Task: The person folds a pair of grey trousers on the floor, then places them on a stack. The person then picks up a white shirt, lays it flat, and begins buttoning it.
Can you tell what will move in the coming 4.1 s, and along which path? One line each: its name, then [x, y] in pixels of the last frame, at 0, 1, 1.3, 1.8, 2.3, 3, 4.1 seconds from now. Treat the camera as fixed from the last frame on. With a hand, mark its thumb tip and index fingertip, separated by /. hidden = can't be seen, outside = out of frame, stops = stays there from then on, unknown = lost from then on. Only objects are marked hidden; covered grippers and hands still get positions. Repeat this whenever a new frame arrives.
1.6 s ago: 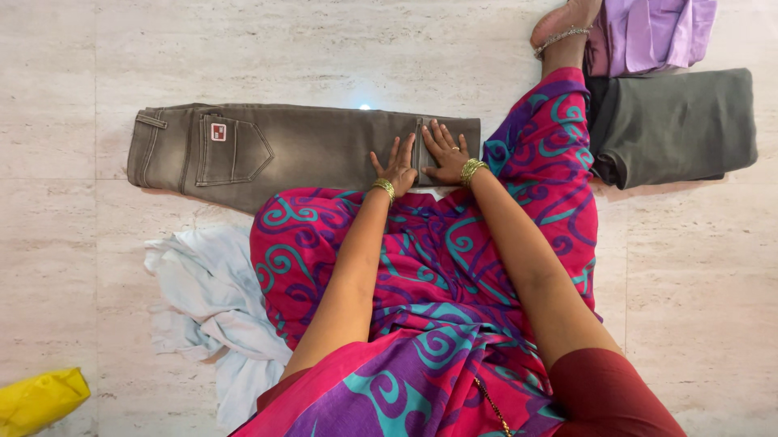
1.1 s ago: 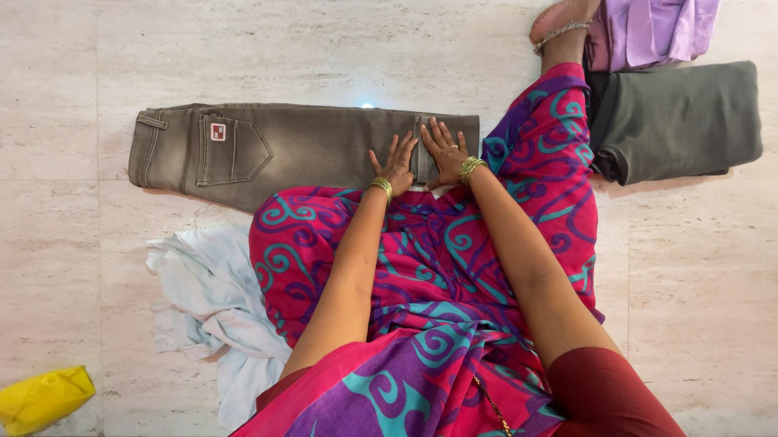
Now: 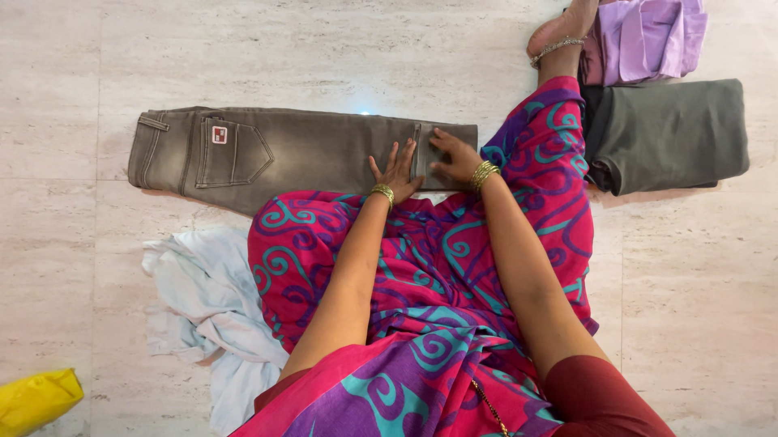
grey-brown denim trousers: [298, 153] [299, 150] [307, 150] [288, 153] [290, 154] [302, 149] [322, 140]
left hand: [423, 180]/[413, 143] [418, 173]/[423, 147] [457, 193]/[446, 152] [395, 157]/[401, 161] [403, 160]/[396, 158] [393, 160]/[415, 172] [423, 155]/[416, 118]
right hand: [431, 167]/[432, 133] [459, 151]/[472, 141] [469, 139]/[475, 125] [437, 132]/[439, 122] [420, 156]/[428, 129] [430, 151]/[452, 123] [423, 123]/[428, 97]

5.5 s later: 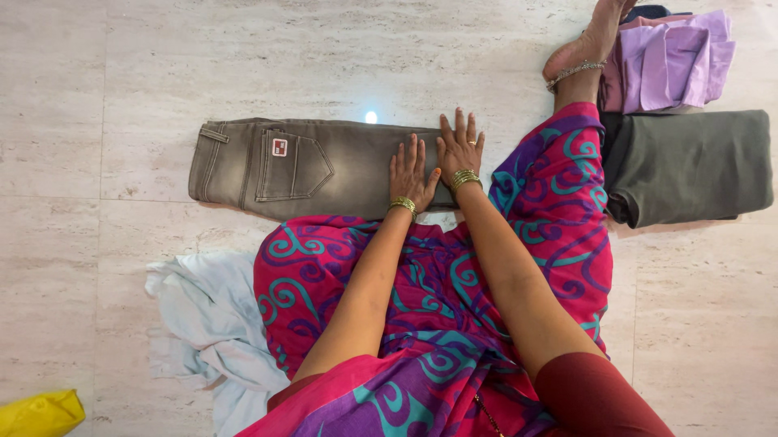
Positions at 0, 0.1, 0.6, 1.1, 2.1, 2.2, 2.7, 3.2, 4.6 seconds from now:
grey-brown denim trousers: [328, 169] [328, 169] [328, 169] [328, 169] [328, 169] [328, 169] [373, 175] [389, 182] [427, 153]
left hand: [440, 170]/[420, 139] [438, 169]/[420, 139] [431, 168]/[428, 137] [423, 178]/[412, 142] [412, 162]/[402, 138] [369, 148]/[360, 132] [264, 176]/[233, 187] [300, 167]/[284, 147] [365, 167]/[347, 175]
right hand: [439, 140]/[443, 114] [445, 143]/[455, 116] [442, 166]/[458, 139] [437, 173]/[461, 145] [448, 167]/[460, 139] [457, 163]/[467, 134] [418, 169]/[428, 139] [312, 221]/[324, 167] [410, 177]/[403, 176]

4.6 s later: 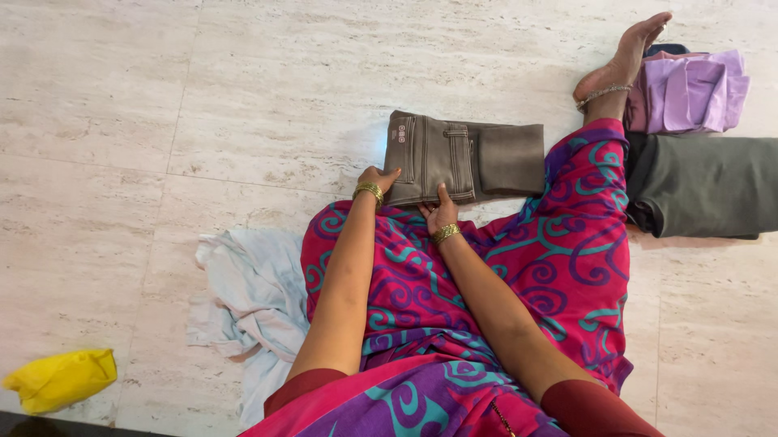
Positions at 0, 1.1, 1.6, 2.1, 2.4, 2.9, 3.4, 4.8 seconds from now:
left hand: [400, 170]/[382, 178] [391, 169]/[373, 157] [439, 171]/[424, 133] [434, 160]/[402, 127] [431, 159]/[403, 128] [441, 174]/[411, 136] [456, 215]/[445, 166] [425, 174]/[418, 145]
right hand: [442, 180]/[435, 181] [413, 171]/[424, 145] [414, 176]/[422, 142] [409, 171]/[421, 140] [413, 174]/[423, 142] [433, 188]/[449, 160] [465, 161]/[470, 142] [419, 164]/[424, 137]

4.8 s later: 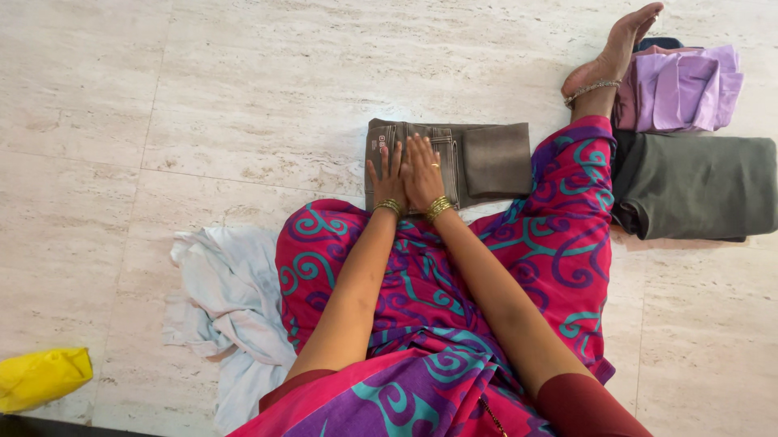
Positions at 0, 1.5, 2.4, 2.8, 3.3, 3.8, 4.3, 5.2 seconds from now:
right hand: [405, 166]/[411, 139] [433, 187]/[451, 161] [416, 161]/[423, 134] [420, 164]/[435, 137] [428, 186]/[441, 159] [515, 171]/[529, 160] [513, 168]/[535, 158] [509, 172]/[521, 168]

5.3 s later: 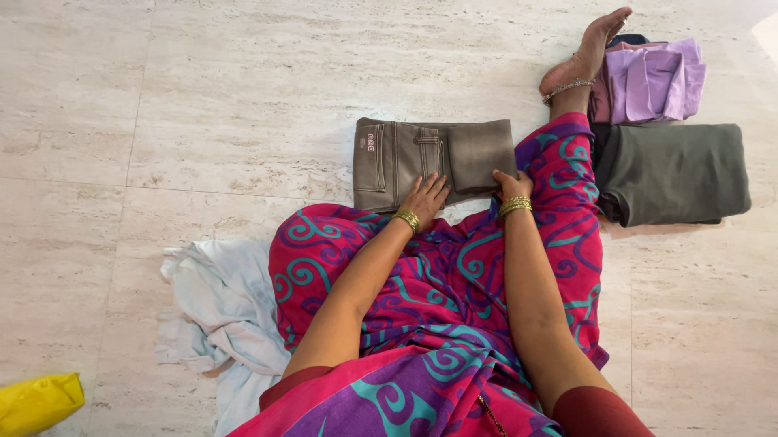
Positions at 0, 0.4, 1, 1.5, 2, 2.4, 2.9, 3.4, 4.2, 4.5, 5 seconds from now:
grey-brown denim trousers: [432, 161] [434, 162] [397, 162] [398, 164] [405, 168] [408, 171] [408, 171] [408, 171] [417, 186] [419, 192] [412, 197]
left hand: [438, 208]/[448, 186] [431, 194]/[427, 163] [431, 205]/[428, 170] [430, 218]/[422, 180] [441, 209]/[444, 184] [428, 244]/[430, 238] [417, 170]/[402, 139] [409, 182]/[394, 148] [422, 183]/[435, 156] [436, 193]/[431, 159] [418, 191]/[406, 161]
right hand: [495, 168]/[506, 165] [487, 168]/[494, 164] [397, 205]/[390, 169] [425, 192]/[421, 160] [405, 208]/[391, 169] [405, 211]/[394, 170] [413, 194]/[413, 169] [402, 156]/[401, 132] [440, 187]/[465, 165] [445, 183]/[465, 162] [412, 184]/[414, 159]

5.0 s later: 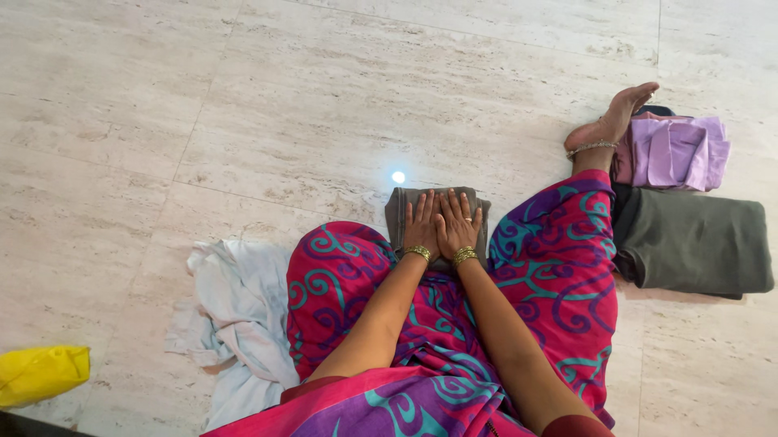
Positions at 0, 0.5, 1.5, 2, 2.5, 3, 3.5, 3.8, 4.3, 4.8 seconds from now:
grey-brown denim trousers: [438, 227] [440, 227] [445, 221] [450, 214] [444, 196] [441, 203] stops
left hand: [444, 224]/[436, 194] [438, 217]/[430, 189] [429, 198]/[397, 180] [436, 198]/[406, 171] [410, 226]/[412, 219] [445, 197]/[443, 180] [446, 209]/[440, 183] [446, 209]/[438, 182] [447, 209]/[438, 181] [441, 201]/[418, 173]
right hand: [439, 216]/[444, 194] [454, 208]/[463, 187] [469, 202]/[487, 191] [479, 204]/[483, 191] [499, 227]/[487, 224] [457, 193]/[454, 181] [445, 201]/[447, 180] [444, 200]/[452, 177] [452, 200]/[459, 178] [461, 202]/[475, 181]

